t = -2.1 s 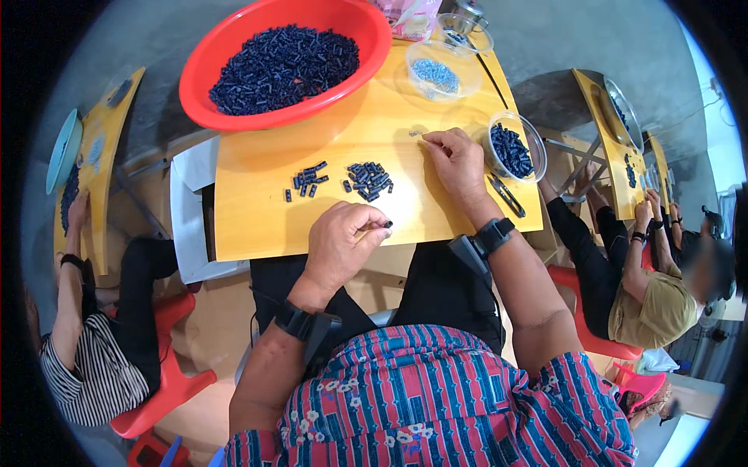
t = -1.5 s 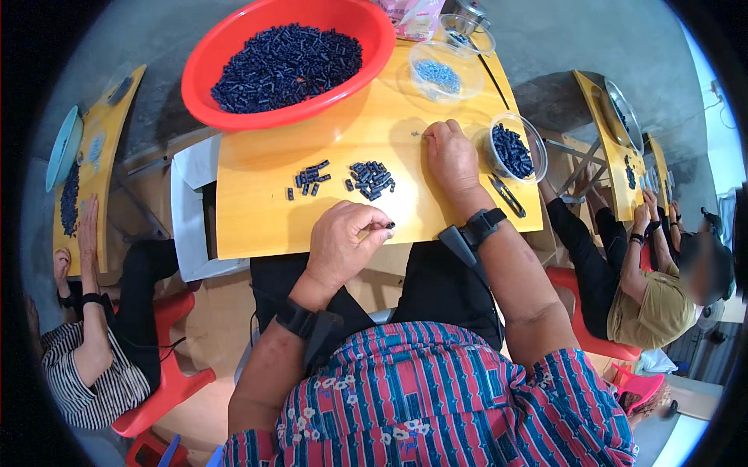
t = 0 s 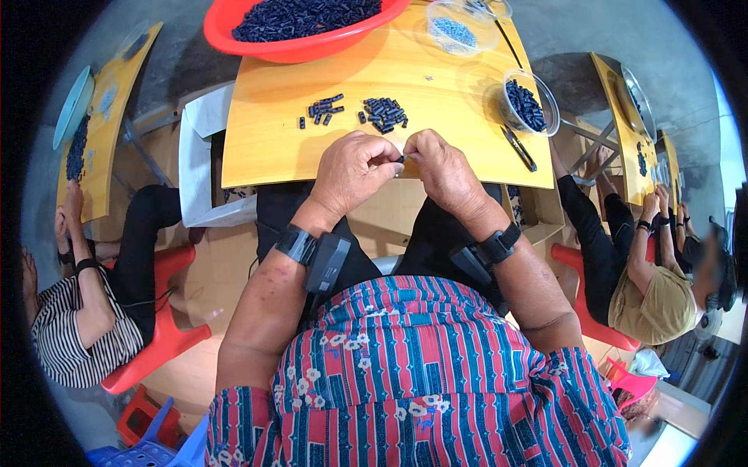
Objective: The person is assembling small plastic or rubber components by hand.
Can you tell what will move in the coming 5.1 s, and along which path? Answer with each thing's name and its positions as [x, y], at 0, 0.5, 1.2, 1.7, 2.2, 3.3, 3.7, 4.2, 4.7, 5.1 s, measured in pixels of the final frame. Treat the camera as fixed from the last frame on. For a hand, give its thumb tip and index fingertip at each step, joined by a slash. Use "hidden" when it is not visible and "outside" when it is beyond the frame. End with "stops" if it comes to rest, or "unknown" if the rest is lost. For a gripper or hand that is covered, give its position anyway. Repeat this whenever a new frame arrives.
right hand: [416, 156]/[412, 149] [418, 163]/[416, 154] [412, 158]/[406, 154] [414, 160]/[408, 153] [412, 164]/[406, 160] [409, 171]/[409, 162] [410, 163]/[407, 151] [411, 166]/[406, 157] [416, 170]/[411, 167] [416, 170]/[409, 169]

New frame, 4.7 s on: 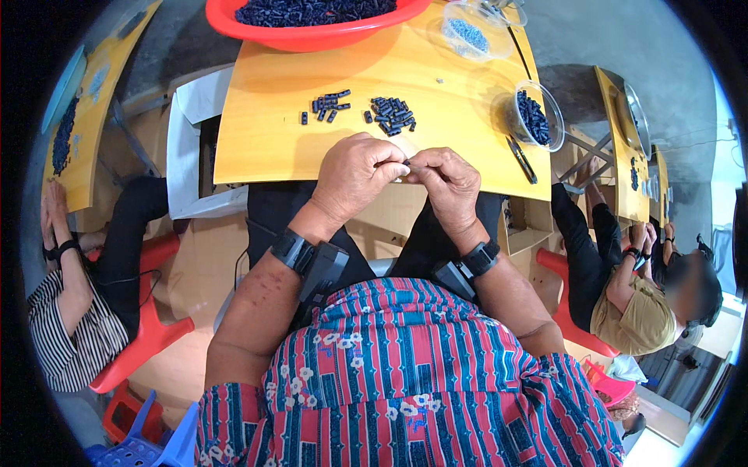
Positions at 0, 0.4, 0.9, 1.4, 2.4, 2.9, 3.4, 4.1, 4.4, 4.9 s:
small dark blue plastic shell: [413, 126] [413, 126] [413, 126] [413, 126] [413, 126] [413, 126] [413, 126] [415, 132] [416, 135] [412, 145]
right hand: [416, 169]/[412, 166] [416, 169]/[410, 167] [414, 167]/[415, 166] [413, 170]/[412, 161] [414, 171]/[410, 166] [409, 172]/[406, 168] [414, 162]/[414, 159] [420, 144]/[419, 142] [423, 147]/[423, 134] [415, 151]/[415, 144]

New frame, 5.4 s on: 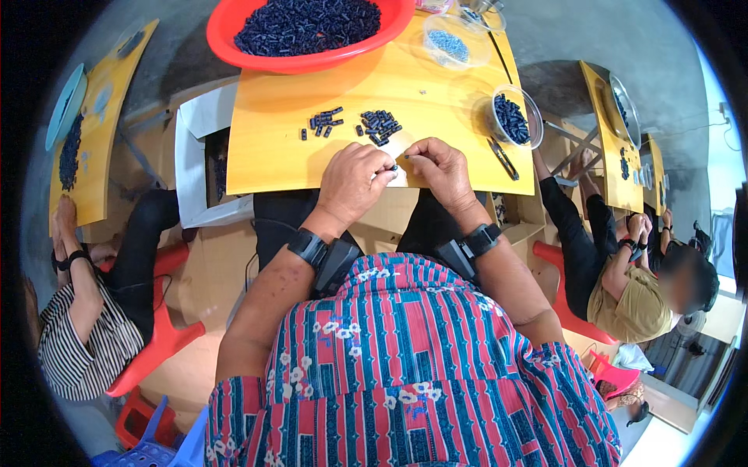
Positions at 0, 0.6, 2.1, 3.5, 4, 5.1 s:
right hand: [410, 160]/[409, 155] [407, 163]/[404, 158] [406, 162]/[400, 162] [414, 177]/[400, 170] [404, 170]/[401, 166] [408, 170]/[403, 164]

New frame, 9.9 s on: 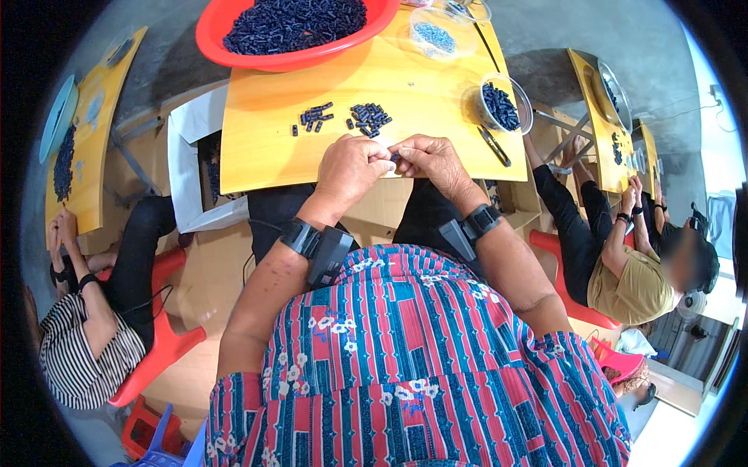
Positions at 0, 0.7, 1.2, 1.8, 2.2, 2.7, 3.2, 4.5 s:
small dark blue plastic shell: [395, 158] [396, 169] hidden hidden hidden [394, 164] [476, 114] hidden
left hand: [388, 167]/[383, 162] [390, 174]/[387, 169] [385, 171]/[382, 160] [395, 184]/[392, 171] [392, 179]/[388, 165] [391, 170]/[383, 168] [382, 176]/[381, 167] [387, 185]/[383, 184]
right hand: [400, 148]/[390, 152] [401, 141]/[395, 136] [346, 145]/[345, 120] [354, 160]/[347, 145] [364, 146]/[355, 136] [399, 168]/[391, 160] [483, 114]/[476, 108] [384, 147]/[380, 139]

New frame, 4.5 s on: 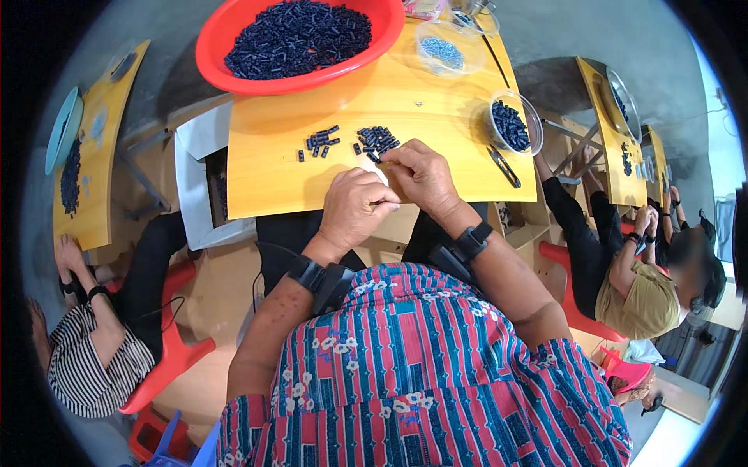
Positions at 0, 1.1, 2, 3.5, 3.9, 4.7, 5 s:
small dark blue plastic shell: [383, 160] [394, 172] [395, 175] [392, 184] [397, 194] stops
left hand: [393, 205]/[390, 204] [391, 182]/[387, 174] [390, 181]/[384, 178] [390, 191]/[385, 187] [395, 199]/[392, 195] unknown
right hand: [391, 167]/[387, 160] [399, 174]/[397, 171] [400, 180]/[391, 169] [397, 184]/[391, 179] [434, 111]/[430, 104] [439, 116]/[436, 115] [435, 118]/[432, 116]

